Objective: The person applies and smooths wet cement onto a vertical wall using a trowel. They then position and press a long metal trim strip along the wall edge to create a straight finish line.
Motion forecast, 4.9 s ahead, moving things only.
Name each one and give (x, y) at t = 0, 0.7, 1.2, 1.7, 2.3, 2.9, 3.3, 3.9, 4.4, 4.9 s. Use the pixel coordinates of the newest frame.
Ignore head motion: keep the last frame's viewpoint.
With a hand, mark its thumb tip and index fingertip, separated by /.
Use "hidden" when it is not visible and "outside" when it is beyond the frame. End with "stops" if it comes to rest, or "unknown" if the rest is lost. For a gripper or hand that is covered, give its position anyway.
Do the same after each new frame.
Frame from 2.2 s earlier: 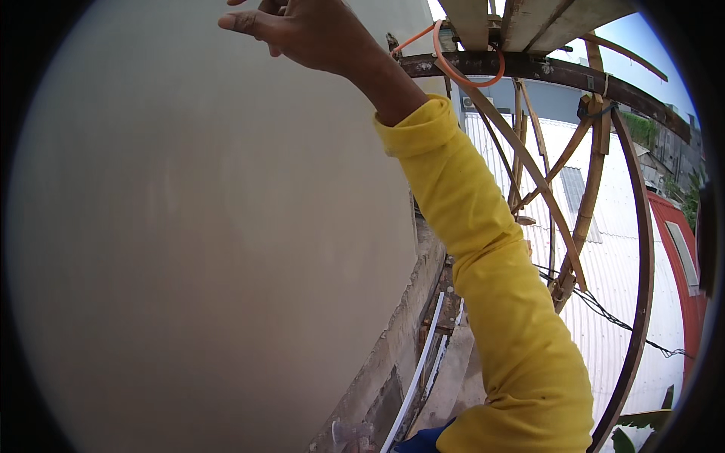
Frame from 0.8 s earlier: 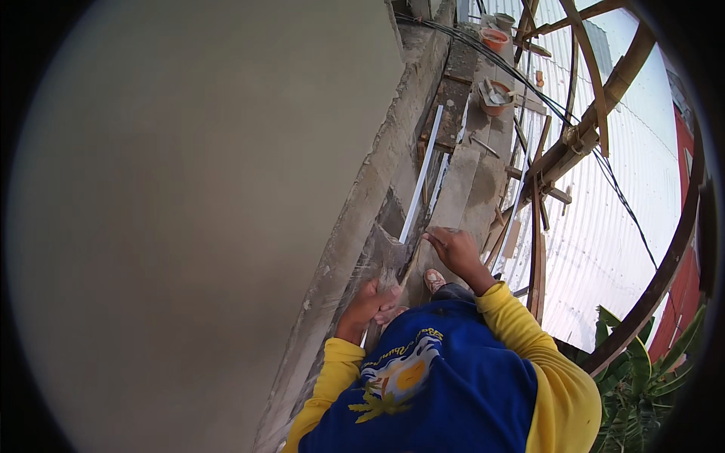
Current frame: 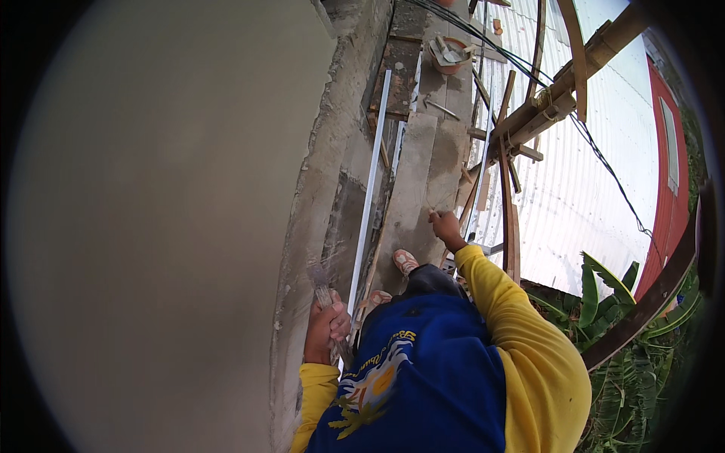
hatchet with wooden handle: (327, 304) (328, 278) (369, 229) (401, 150) (308, 201) (272, 249) (265, 256) (265, 263) (263, 268) (261, 280)
left hand: (340, 302)/(337, 306) (343, 270)/(337, 278) (382, 236)/(375, 219) (414, 241)/(407, 250) (441, 191)/(436, 204) (437, 165)/(438, 184) (445, 156)/(448, 174) (449, 159)/(452, 175) stops
right hand: (430, 209)/(431, 219) (366, 294)/(358, 278) (376, 247)/(371, 229) (414, 147)/(411, 141) (324, 198)/(313, 190) (286, 246)/(273, 237) (285, 252)/(272, 245) (283, 258)/(269, 249) (280, 263)/(266, 254) (276, 274)/(261, 265)

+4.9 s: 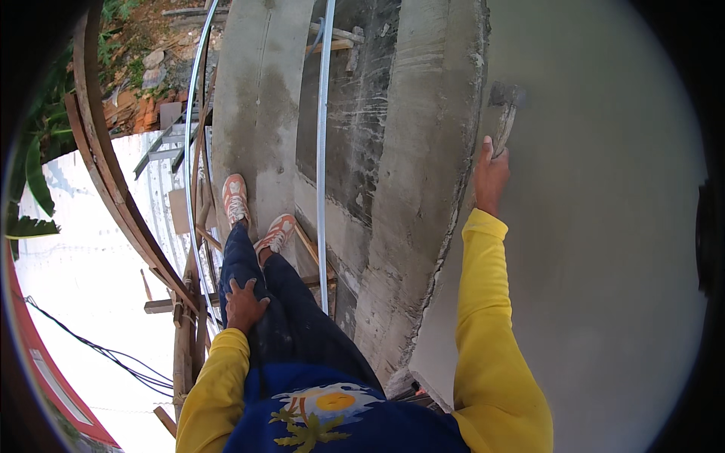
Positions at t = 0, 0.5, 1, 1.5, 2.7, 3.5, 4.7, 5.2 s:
hatchet with wooden handle: (503, 133) (491, 133) (480, 112) (502, 97) (505, 104) (499, 147) (479, 186) (423, 216)
right hand: (487, 139)/(496, 147) (476, 137)/(487, 143) (471, 119)/(481, 128) (492, 104)/(500, 117) (487, 112)/(497, 123) (482, 154)/(490, 162) (468, 195)/(477, 200) (411, 213)/(413, 213)

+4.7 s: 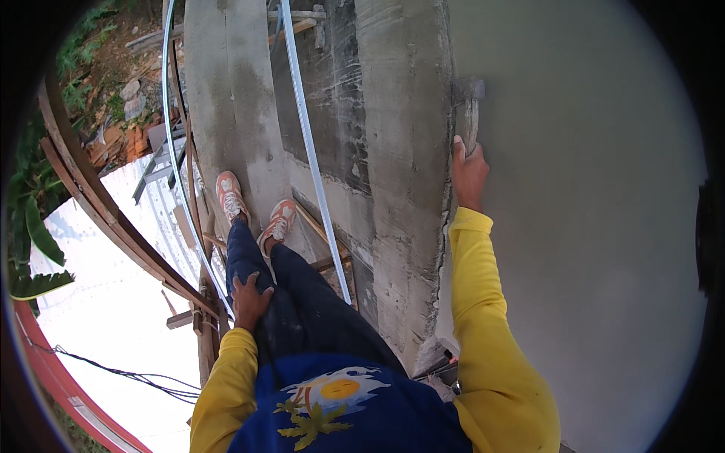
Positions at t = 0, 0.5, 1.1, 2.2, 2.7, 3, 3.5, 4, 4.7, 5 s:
hatchet with wooden handle: (470, 127) (415, 167) (384, 141) (383, 88) (455, 131) (477, 119) (478, 103) (467, 84) (477, 60) (479, 51)
left hand: (271, 289)/(255, 270) (264, 285)/(247, 266) (232, 281)/(218, 241) (206, 269)/(200, 234) (230, 250)/(216, 223) (243, 252)/(226, 234) (250, 262)/(232, 245) (250, 260)/(232, 243) (247, 256)/(230, 240) (247, 255)/(230, 240)
right hand: (459, 137)/(471, 143) (401, 166)/(404, 167) (395, 117)/(391, 124) (393, 71)/(389, 74) (441, 119)/(445, 130) (460, 115)/(473, 123) (464, 102)/(474, 115) (459, 84)/(471, 97) (461, 59)/(470, 74) (459, 48)/(471, 63)

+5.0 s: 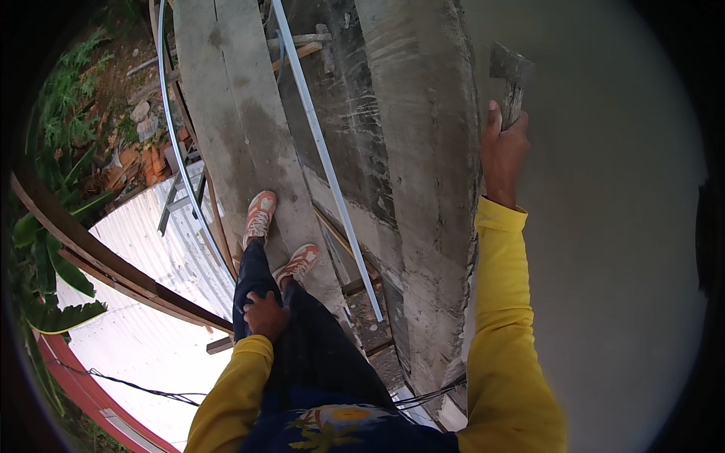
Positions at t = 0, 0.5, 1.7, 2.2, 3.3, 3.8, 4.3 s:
hatchet with wooden handle: (511, 104) (504, 71) (499, 141) (509, 190) (507, 207) (502, 218) (494, 228)
left hand: (287, 310)/(269, 295) (288, 307)/(270, 295) (289, 299)/(270, 286) (301, 312)/(282, 299) (299, 330)/(284, 317) (294, 333)/(279, 319) (298, 338)/(282, 324)
right hand: (489, 103)/(502, 116) (486, 75)/(500, 87) (486, 141)/(502, 150) (488, 190)/(500, 194) (492, 206)/(501, 209) (487, 219)/(497, 222) (481, 233)/(493, 235)

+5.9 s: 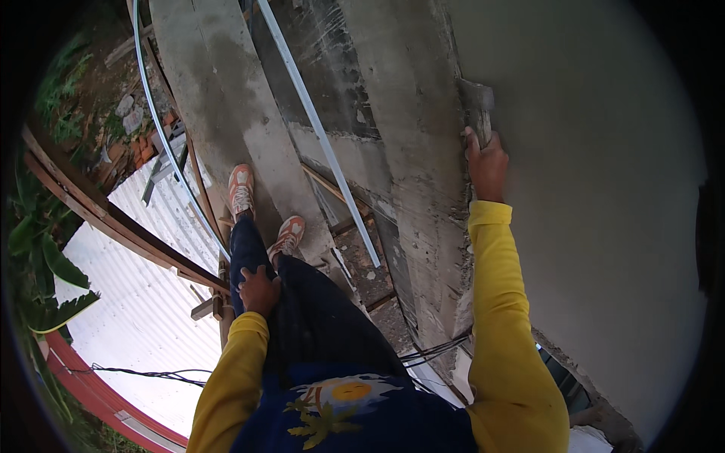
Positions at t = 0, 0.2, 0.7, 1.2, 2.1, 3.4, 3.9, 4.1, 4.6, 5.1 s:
hatchet with wooden handle: (484, 127) (483, 132) (485, 129) (494, 108) (506, 171) (487, 179) (491, 213) (487, 211) (481, 236) (466, 233)
left hand: (279, 283)/(262, 271) (277, 276)/(260, 262) (276, 279)/(259, 265) (273, 278)/(257, 265) (285, 281)/(267, 269) (291, 297)/(275, 287) (289, 297)/(273, 287) (289, 298)/(273, 288) (286, 300)/(269, 290) (284, 294)/(268, 281)
right hand: (475, 134)/(486, 142) (471, 132)/(482, 141) (470, 129)/(480, 139) (470, 99)/(484, 113) (490, 172)/(496, 179) (476, 184)/(482, 188) (471, 207)/(478, 210) (472, 212)/(478, 210) (469, 236)/(474, 235) (455, 243)/(466, 241)

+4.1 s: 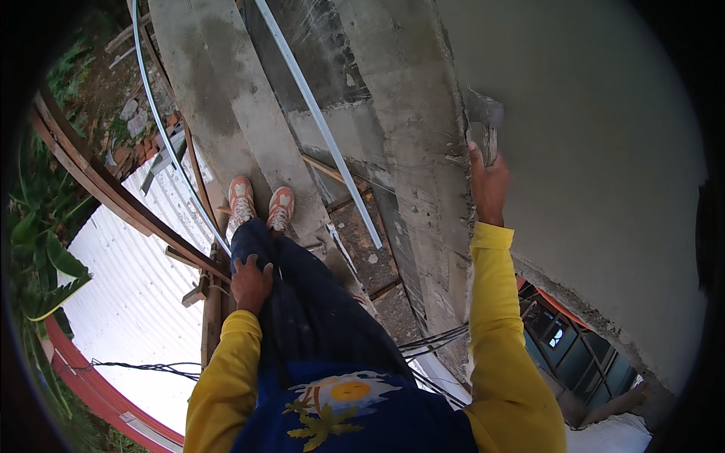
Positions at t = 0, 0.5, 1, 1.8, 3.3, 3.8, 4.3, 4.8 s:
hatchet with wooden handle: (488, 144) (486, 178) (469, 181) (417, 307) (484, 253) (492, 265) (496, 261) (486, 241)
left hand: (270, 267)/(253, 257) (267, 270)/(250, 259) (265, 262)/(249, 250) (244, 271)/(233, 249) (312, 318)/(288, 295) (310, 320)/(283, 299) stops
right hand: (470, 143)/(479, 148) (472, 177)/(478, 180) (457, 191)/(471, 192) (407, 322)/(412, 324) (476, 266)/(484, 262) (482, 272)/(486, 268) (484, 265)/(487, 261) (479, 255)/(483, 250)

